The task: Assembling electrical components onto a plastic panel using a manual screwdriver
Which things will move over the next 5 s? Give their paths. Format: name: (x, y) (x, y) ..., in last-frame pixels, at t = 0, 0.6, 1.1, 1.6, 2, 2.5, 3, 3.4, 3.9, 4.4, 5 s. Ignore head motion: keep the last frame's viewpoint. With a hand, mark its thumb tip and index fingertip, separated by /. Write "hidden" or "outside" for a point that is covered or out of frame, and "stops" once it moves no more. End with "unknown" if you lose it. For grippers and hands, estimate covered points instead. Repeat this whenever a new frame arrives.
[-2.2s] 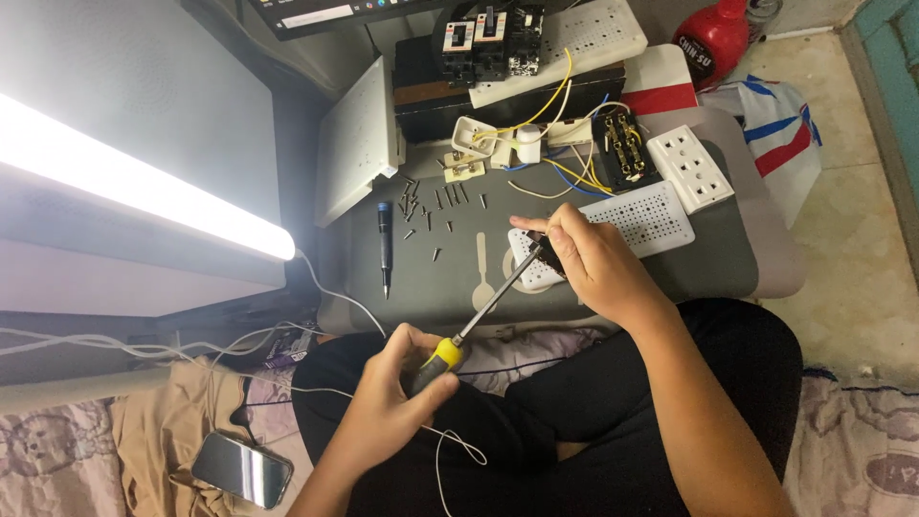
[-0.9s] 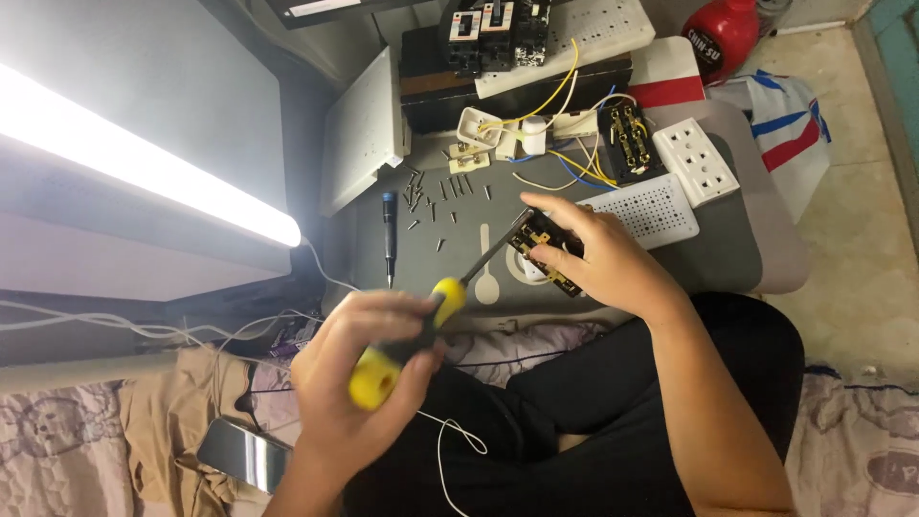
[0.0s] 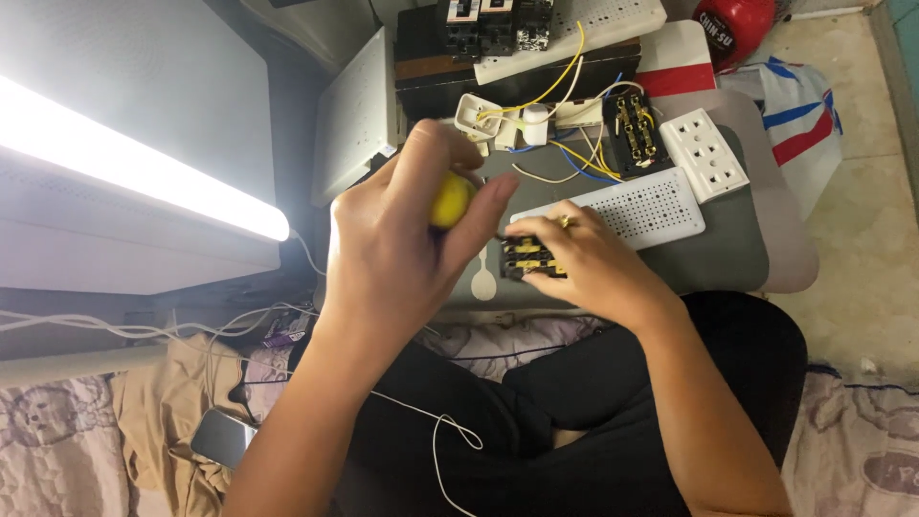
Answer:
yellow and black screwdriver: (462, 205) (453, 217) (440, 227) (429, 221) (411, 218) (393, 208) (394, 236) (376, 211) (461, 254) (474, 243) (471, 246)
black socket base with brass contacts: (537, 258) (526, 270) (519, 271) (517, 272) (513, 272) (513, 270) (512, 267) (541, 260) (539, 275) (544, 274) (534, 263)
left hand: (506, 182)/(468, 171) (473, 220)/(480, 141) (465, 244)/(466, 188) (467, 232)/(420, 176) (452, 224)/(395, 187) (400, 221)/(372, 160) (401, 224)/(338, 182) (407, 232)/(435, 206) (499, 309)/(496, 249) (504, 299)/(501, 251) (510, 296)/(503, 244)
right hand: (532, 284)/(512, 231) (517, 291)/(499, 253) (517, 287)/(504, 251) (517, 285)/(507, 252) (516, 285)/(502, 251) (516, 287)/(501, 248) (494, 290)/(501, 244) (497, 255)/(505, 252) (506, 259)/(517, 251) (515, 257)/(523, 258) (503, 253)/(508, 237)

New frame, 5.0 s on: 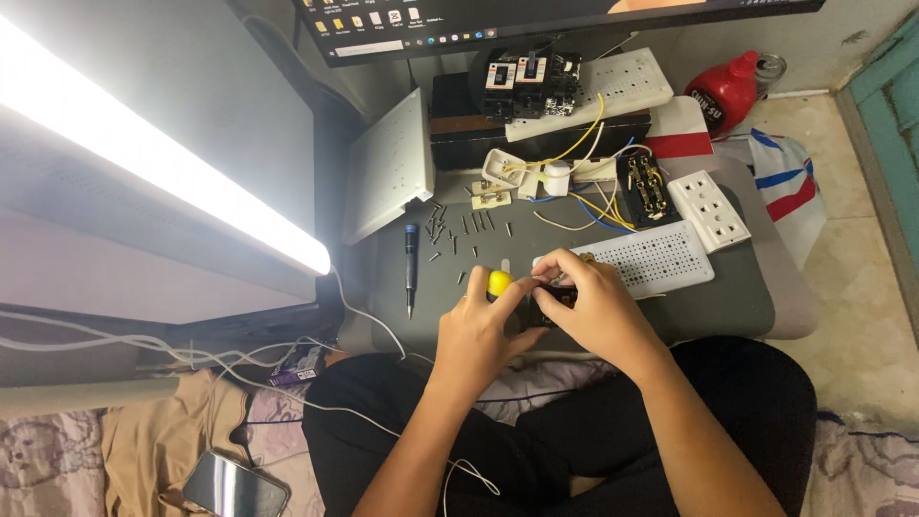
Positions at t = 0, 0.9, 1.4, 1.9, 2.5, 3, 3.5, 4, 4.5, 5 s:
yellow and black screwdriver: (498, 286) (495, 287) (493, 284) (492, 283) (488, 281) (487, 283) (471, 290) (400, 287) (394, 252) (382, 305)
black socket base with brass contacts: (560, 303) (576, 314) (569, 311) (567, 296) (549, 306) (563, 303) (558, 295) (685, 201) (605, 245) (582, 270)
left hand: (534, 334)/(530, 285) (535, 335)/(527, 284) (535, 330)/(528, 282) (532, 328)/(522, 286) (536, 334)/(521, 286) (535, 333)/(516, 286) (535, 322)/(508, 276) (408, 289)/(393, 253) (391, 276)/(376, 237) (570, 315)/(572, 232)
right hand: (533, 292)/(536, 278) (540, 287)/(524, 272) (535, 301)/(525, 266) (534, 294)/(539, 287) (532, 266)/(538, 265) (521, 236)/(518, 229) (571, 319)/(555, 269) (709, 237)/(687, 218) (599, 270)/(617, 210) (576, 294)/(589, 232)

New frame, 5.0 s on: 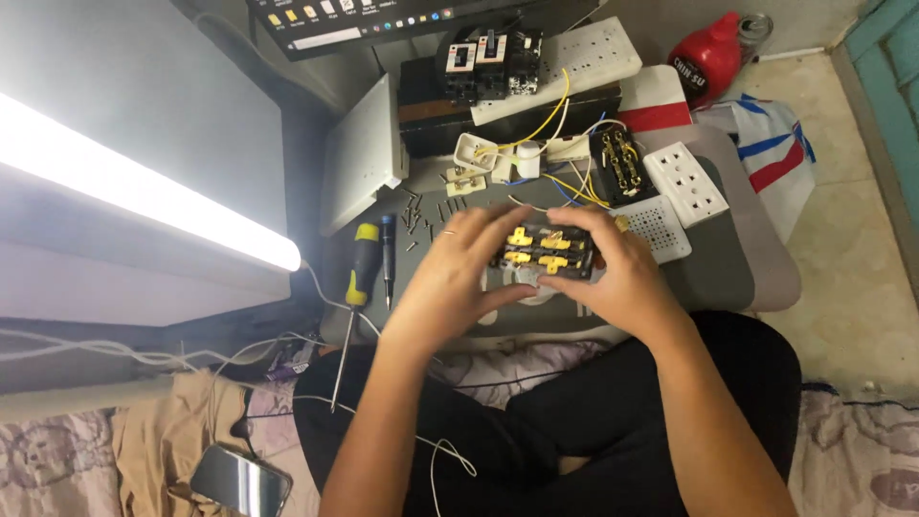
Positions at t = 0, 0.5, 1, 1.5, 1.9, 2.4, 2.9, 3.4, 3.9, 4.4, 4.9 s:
black socket base with brass contacts: (546, 250) (456, 238) (429, 227) (439, 227) (441, 231) (467, 265) (463, 269) (463, 272) (472, 271) (463, 266) (484, 288)
white perforated plastic panel: (617, 238) (587, 247) (598, 262) (625, 212) (605, 211) (585, 222) (575, 223) (578, 228) (588, 223) (593, 216) (563, 235)
left hand: (535, 297)/(530, 212) (454, 281)/(446, 221) (425, 270)/(430, 216) (436, 269)/(438, 221) (441, 273)/(440, 217) (460, 293)/(451, 244) (459, 293)/(443, 227) (458, 288)/(438, 196) (455, 278)/(457, 226) (448, 274)/(451, 225) (463, 284)/(473, 239)
right hand: (544, 274)/(551, 211) (594, 297)/(585, 197) (572, 292)/(570, 218) (637, 197)/(637, 169) (620, 192)/(623, 171) (616, 201)/(603, 175) (607, 201)/(594, 179) (609, 200)/(596, 182) (605, 199)/(607, 171) (615, 202)/(618, 172) (585, 213)/(582, 183)

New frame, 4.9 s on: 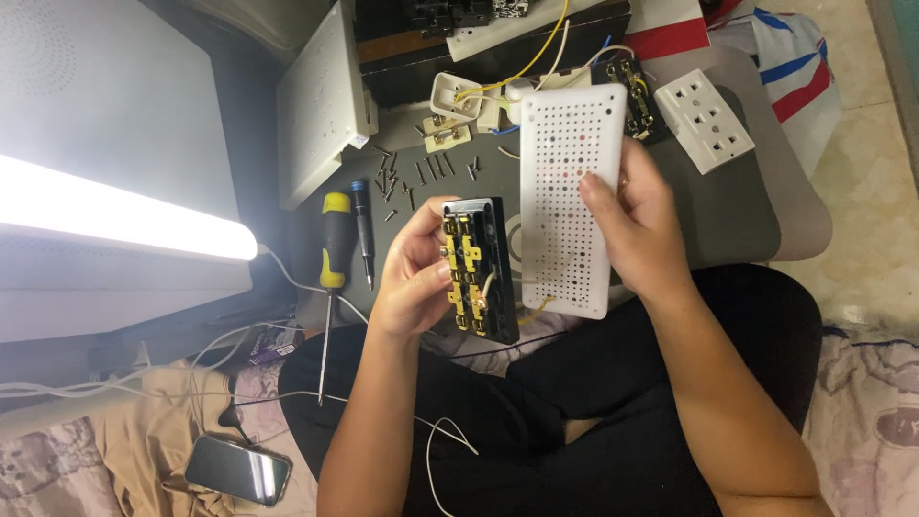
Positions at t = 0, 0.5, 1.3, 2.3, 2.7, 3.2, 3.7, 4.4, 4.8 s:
black socket base with brass contacts: (478, 269) (486, 271) (488, 268) (486, 251) (497, 249) (484, 235) (472, 236) stops
white perforated plastic panel: (570, 200) (555, 206) (567, 199) (566, 201) (556, 208) (559, 213) (548, 226) (559, 216) (566, 212)
left hand: (454, 266)/(462, 209) (462, 271)/(473, 213) (461, 268)/(472, 211) (461, 259)/(466, 206) (470, 259)/(478, 206) (458, 242)/(454, 194) (451, 242)/(446, 187) stops
right hand: (597, 171)/(590, 132) (575, 183)/(569, 145) (591, 175)/(587, 136) (585, 181)/(587, 137) (571, 190)/(572, 149) (576, 187)/(575, 142) (556, 200)/(550, 159) (577, 187)/(573, 145) (589, 179)/(581, 140)

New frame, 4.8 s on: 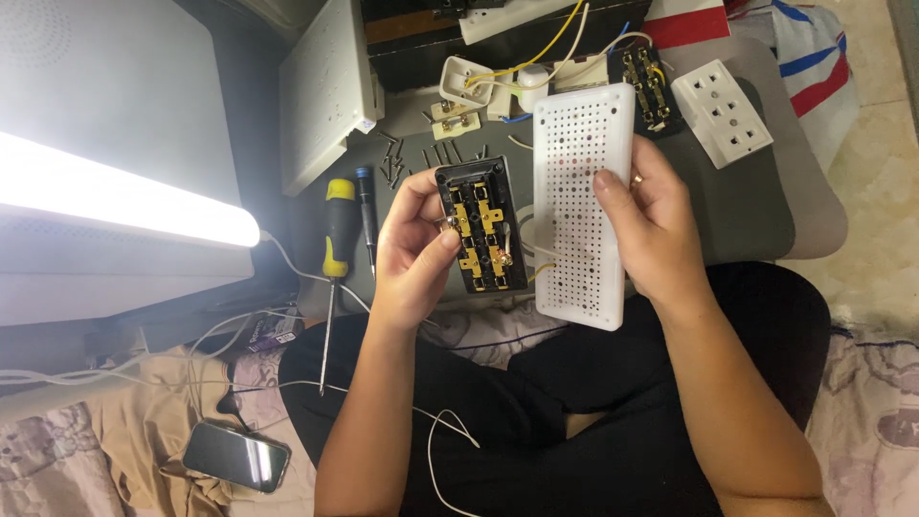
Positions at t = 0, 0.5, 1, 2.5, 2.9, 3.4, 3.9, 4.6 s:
black socket base with brass contacts: (481, 225) (519, 239) (560, 269) (546, 225) (593, 203) stops
white perforated plastic panel: (582, 205) (574, 212) (595, 208) (589, 159) (637, 142) (646, 141) (657, 138) (647, 148)
left hand: (460, 231)/(455, 172) (498, 245)/(493, 183) (527, 254)/(534, 194) (569, 255)/(511, 220) (551, 265)/(533, 185) (538, 254)/(543, 203) (570, 286)/(537, 189) (571, 271)/(516, 219)
right hand: (607, 172)/(599, 131) (599, 182)/(599, 135) (625, 174)/(624, 128) (542, 226)/(593, 135) (607, 187)/(650, 117) (606, 185)/(650, 110) (626, 186)/(667, 129) (626, 195)/(658, 132)

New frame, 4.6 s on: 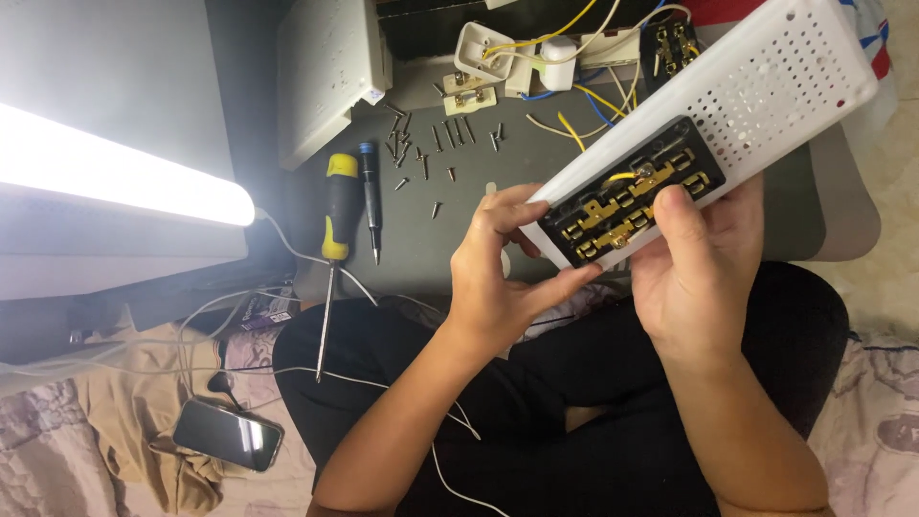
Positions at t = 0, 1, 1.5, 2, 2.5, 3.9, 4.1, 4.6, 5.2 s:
white perforated plastic panel: (692, 139) (697, 141) (704, 136) (709, 137) (707, 138) (710, 135) (711, 131) (700, 132) (683, 131)
left hand: (593, 270)/(538, 211) (597, 275)/(537, 227) (597, 274)/(552, 213) (598, 277)/(544, 221) (598, 280)/(539, 226) (565, 248)/(552, 185) (560, 247)/(549, 189) (556, 244)/(545, 190) (548, 237)/(537, 185)
right hand: (665, 190)/(704, 121) (668, 200)/(713, 120) (669, 201)/(718, 121) (671, 204)/(720, 123) (667, 207)/(713, 127) (670, 198)/(728, 119) (663, 201)/(729, 115) (656, 203)/(712, 118) (660, 189)/(694, 112)

